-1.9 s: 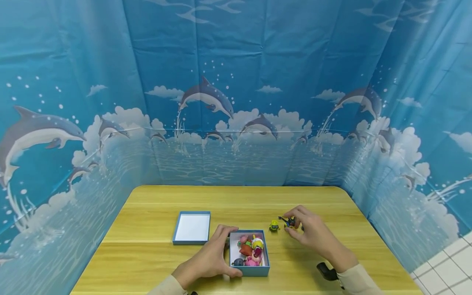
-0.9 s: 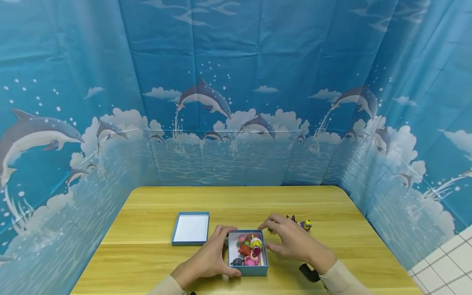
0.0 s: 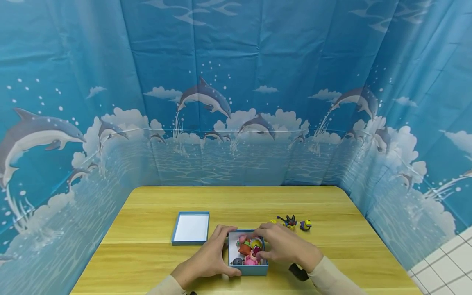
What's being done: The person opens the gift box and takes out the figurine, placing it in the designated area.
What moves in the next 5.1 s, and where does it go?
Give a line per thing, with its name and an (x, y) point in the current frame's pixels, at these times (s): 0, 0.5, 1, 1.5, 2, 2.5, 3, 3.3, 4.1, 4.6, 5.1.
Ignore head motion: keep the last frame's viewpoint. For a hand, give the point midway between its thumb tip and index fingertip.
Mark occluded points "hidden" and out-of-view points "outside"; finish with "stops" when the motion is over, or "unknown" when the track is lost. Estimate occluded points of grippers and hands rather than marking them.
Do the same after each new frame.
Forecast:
pink bear figurine on white and yellow cupcake: (256, 247) (255, 247) (248, 248) (244, 249) (242, 250) (242, 250) (243, 248) (243, 248) (243, 245) stops
right hand: (259, 247) (258, 247) (251, 250) (248, 252) (249, 251) (249, 249) (251, 246) (251, 248) (250, 245) (251, 243) (251, 239)

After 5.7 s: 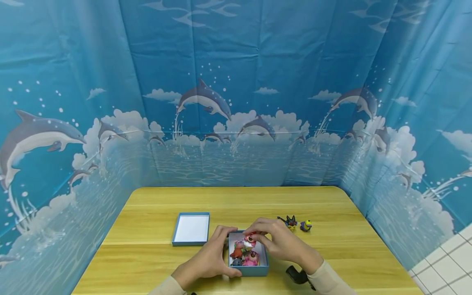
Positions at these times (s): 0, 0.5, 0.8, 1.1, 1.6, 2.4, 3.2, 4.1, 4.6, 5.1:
pink bear figurine on white and yellow cupcake: (249, 241) (252, 237) (256, 235) (259, 234) (264, 233) (272, 231) (276, 234) (279, 237) stops
right hand: (255, 237) (258, 230) (261, 228) (263, 227) (269, 226) (277, 225) (282, 229) (286, 232) stops

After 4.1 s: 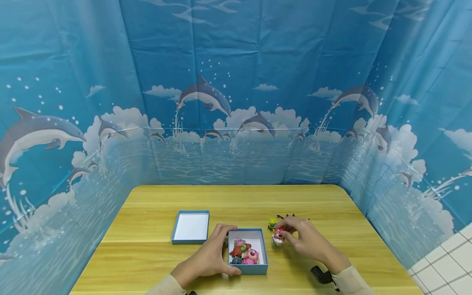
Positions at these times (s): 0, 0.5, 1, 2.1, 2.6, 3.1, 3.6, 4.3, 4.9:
right hand: (285, 231) (285, 232) (285, 234) (283, 234) (283, 232) (278, 233) (269, 238) (258, 244) (256, 252)

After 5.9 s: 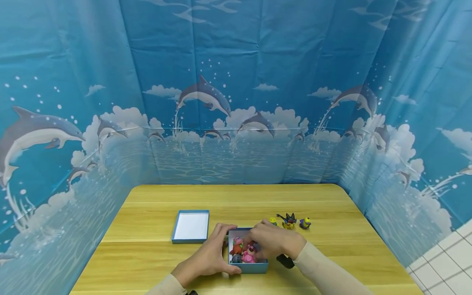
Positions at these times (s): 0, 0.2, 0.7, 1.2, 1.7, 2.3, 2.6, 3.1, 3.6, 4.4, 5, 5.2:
pink bear figurine on pink donut: (249, 254) (249, 253) (249, 253) (248, 253) (249, 252) (250, 251) (250, 251) (252, 249) (256, 244) (265, 238) (274, 236) (277, 235)
right hand: (258, 256) (258, 256) (255, 254) (254, 252) (255, 252) (256, 250) (256, 249) (258, 247) (261, 242) (272, 236) (280, 234) (282, 233)

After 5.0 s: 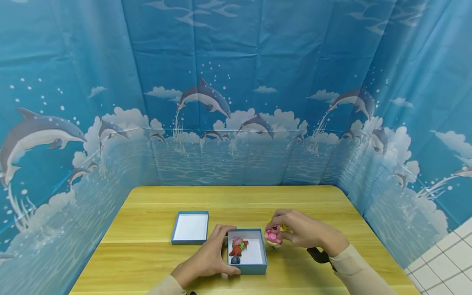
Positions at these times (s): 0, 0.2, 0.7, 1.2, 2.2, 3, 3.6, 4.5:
pink bear figurine on pink donut: (274, 236) (276, 235) (284, 235) (293, 233) (299, 240) (297, 243) (297, 244) (296, 236)
right hand: (279, 234) (281, 234) (289, 231) (296, 230) (302, 239) (301, 241) (299, 241) (300, 233)

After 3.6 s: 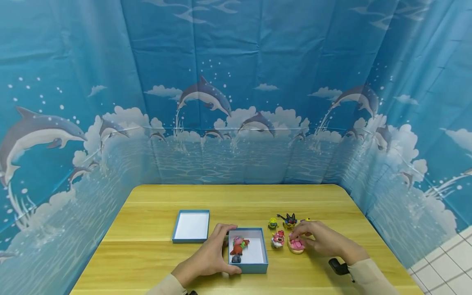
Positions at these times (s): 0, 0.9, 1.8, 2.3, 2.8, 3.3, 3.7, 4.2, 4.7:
right hand: (301, 241) (302, 233) (290, 231) (274, 235) (256, 243) (247, 251) (243, 256) stops

